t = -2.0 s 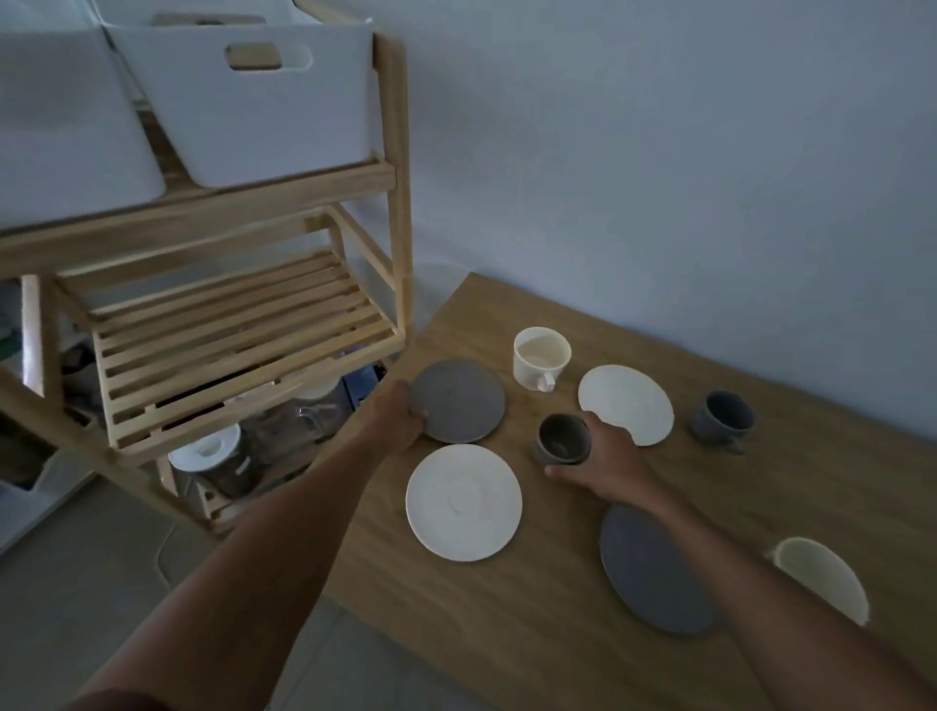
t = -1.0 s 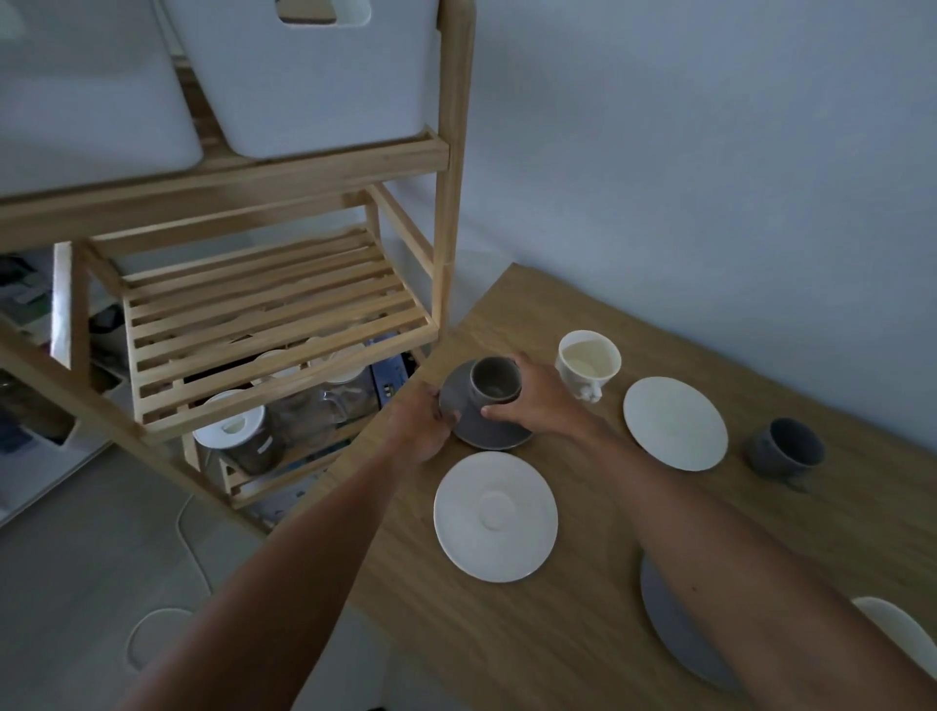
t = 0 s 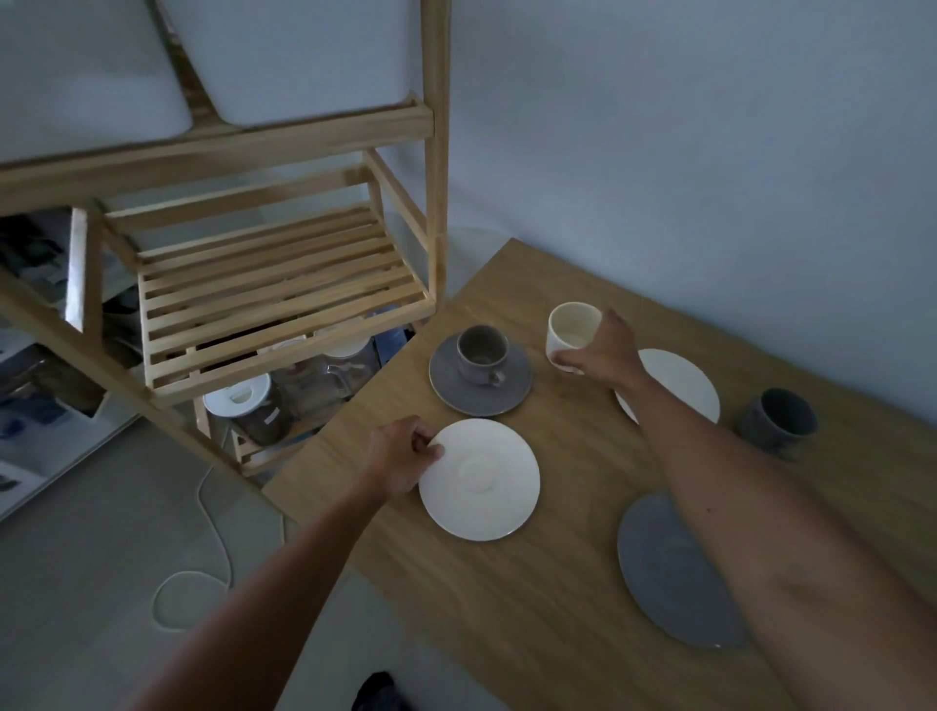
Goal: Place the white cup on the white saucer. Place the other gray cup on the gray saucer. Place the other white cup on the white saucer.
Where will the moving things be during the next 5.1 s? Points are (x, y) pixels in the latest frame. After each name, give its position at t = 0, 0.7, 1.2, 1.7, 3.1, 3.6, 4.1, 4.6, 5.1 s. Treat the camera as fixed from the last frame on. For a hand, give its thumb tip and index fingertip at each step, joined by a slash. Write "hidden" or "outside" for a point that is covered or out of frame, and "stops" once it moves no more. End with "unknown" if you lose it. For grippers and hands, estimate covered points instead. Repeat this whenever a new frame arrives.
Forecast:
large white cup: (574, 334) (501, 436) (474, 458) stops
large gray cup: (777, 421) (777, 421) (777, 421) (777, 421) (784, 431) (719, 555) (708, 555) stops
large gray saucer: (684, 572) (684, 572) (684, 572) (684, 572) (684, 572) (674, 567) (668, 559) (660, 555) (660, 555)
small white cup: (867, 616) (867, 616) (867, 616) (867, 616) (867, 616) (867, 616) (867, 616) (867, 616) (846, 568)
left hand: (442, 443)/(431, 441) (438, 447)/(429, 445) (439, 449)/(428, 446) (474, 384)/(460, 373) (654, 507)/(641, 502) (655, 507)/(645, 501) (656, 506)/(646, 500) (656, 448)/(648, 439) (645, 407)/(622, 383)
right hand: (549, 357)/(594, 320) (476, 480)/(504, 409) (452, 504)/(482, 428) (534, 479)/(604, 383) (756, 457)/(796, 414) (693, 592)/(726, 526) (685, 593)/(723, 528) (802, 621)/(901, 533) (809, 600)/(858, 530)

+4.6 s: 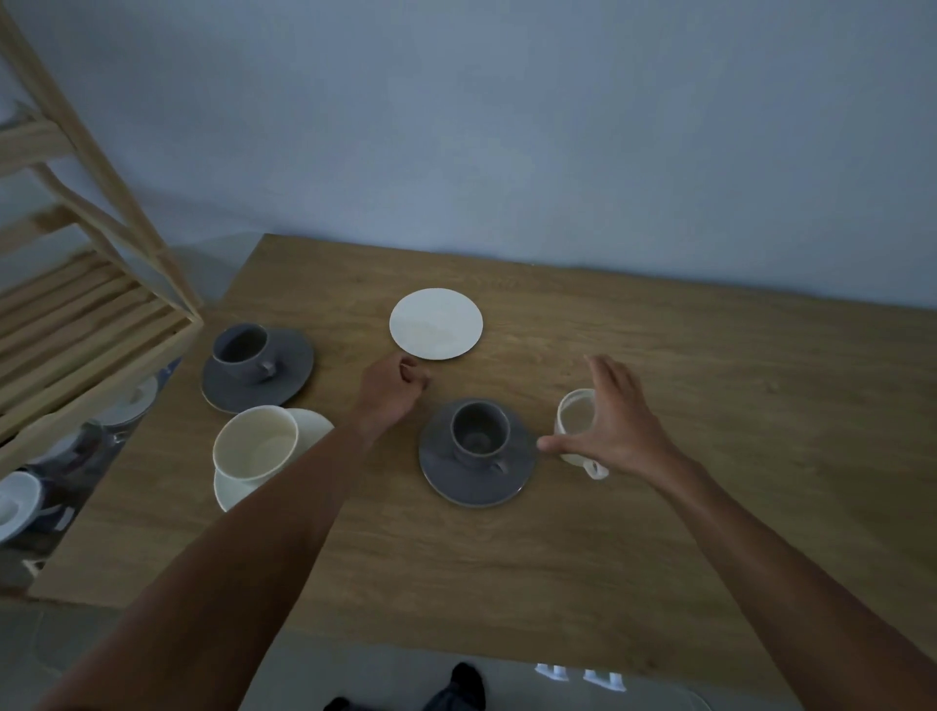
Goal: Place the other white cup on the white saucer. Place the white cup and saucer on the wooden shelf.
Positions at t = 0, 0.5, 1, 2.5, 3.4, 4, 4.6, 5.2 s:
small white cup: (581, 425) (568, 395) (435, 291) (431, 287) (134, 250) (36, 298) (26, 271) (17, 269)
small white saucer: (435, 324) (432, 321) (431, 328) (433, 315) (160, 287) (66, 326) (53, 294) (43, 291)
left hand: (424, 369)/(419, 365) (414, 340)/(393, 328) (406, 340)/(391, 336) (406, 311)/(391, 294) (108, 293)/(89, 279) (26, 341)/(8, 331) (21, 304)/(8, 300) (6, 304)/outside
right hand: (537, 446)/(586, 353) (550, 430)/(572, 365) (423, 323)/(441, 280) (453, 317)/(463, 284) (171, 284)/(190, 250) (77, 322)/(91, 293) (68, 293)/(86, 272) (67, 289)/(83, 269)

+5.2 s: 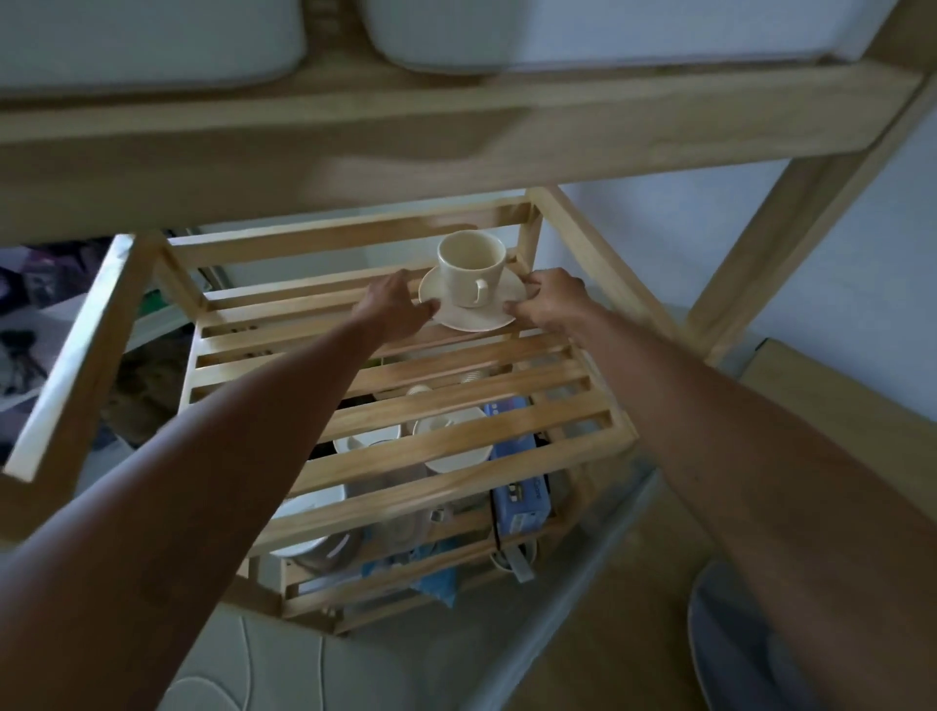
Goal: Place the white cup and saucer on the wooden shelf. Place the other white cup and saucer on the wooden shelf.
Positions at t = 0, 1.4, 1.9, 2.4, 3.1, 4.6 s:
large white cup: outside outside outside outside (465, 507) (322, 289)
large white saucer: outside outside outside outside (465, 544) (333, 324)
left hand: (439, 300)/(409, 279) outside outside outside (388, 582)/(377, 481) (295, 325)/(283, 314)
right hand: (501, 310)/(519, 288) outside outside outside (533, 612)/(538, 477) (358, 320)/(374, 303)

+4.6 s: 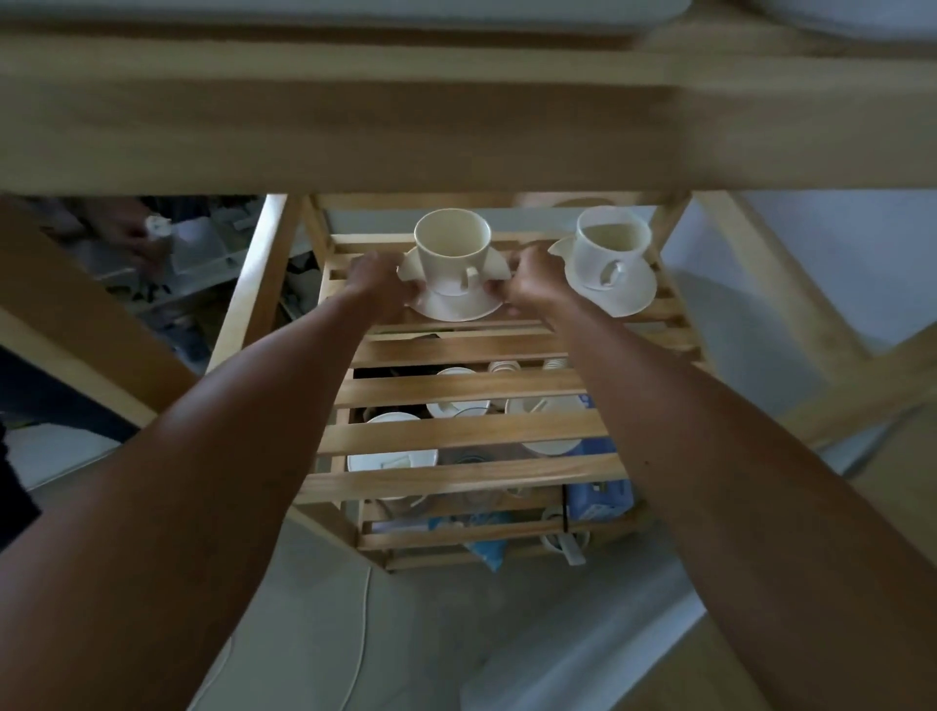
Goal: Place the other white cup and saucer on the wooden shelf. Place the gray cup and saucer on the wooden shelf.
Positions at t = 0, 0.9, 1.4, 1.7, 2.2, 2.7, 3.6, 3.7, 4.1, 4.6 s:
small gray cup: outside outside outside outside outside (856, 513) (648, 353) stops
small gray saucer: outside outside outside outside outside (816, 539) (638, 379) stops
left hand: (421, 282)/(408, 269) (711, 440)/(638, 300) outside outside/(886, 659) outside/(891, 628) (764, 541)/(753, 454) (598, 382)/(598, 338) (601, 382)/(599, 332) (633, 409)/(623, 328) outside
right hand: (484, 287)/(498, 271) (872, 558)/(906, 378) outside outside outside (888, 612)/(901, 524) (669, 404)/(688, 364) (671, 402)/(686, 372) (703, 442)/(750, 379) outside

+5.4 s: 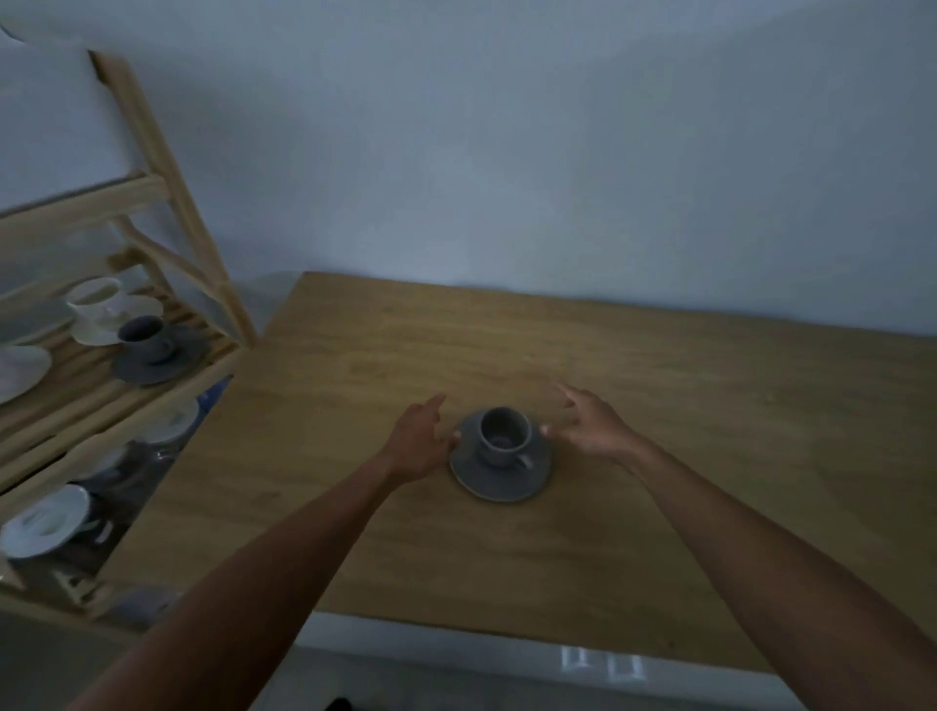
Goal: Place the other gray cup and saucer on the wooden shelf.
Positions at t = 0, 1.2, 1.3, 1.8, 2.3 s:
large gray cup: (504, 437) (339, 362) (298, 357) (69, 385) (11, 410)
large gray saucer: (499, 456) (346, 385) (307, 380) (93, 406) (34, 428)
left hand: (458, 433)/(439, 393) (317, 392)/(302, 360) (276, 386)/(259, 356) (48, 430)/(31, 391) outside
right hand: (540, 432)/(556, 385) (373, 390)/(382, 347) (334, 382)/(341, 340) (119, 397)/(118, 359) (69, 419)/(52, 399)

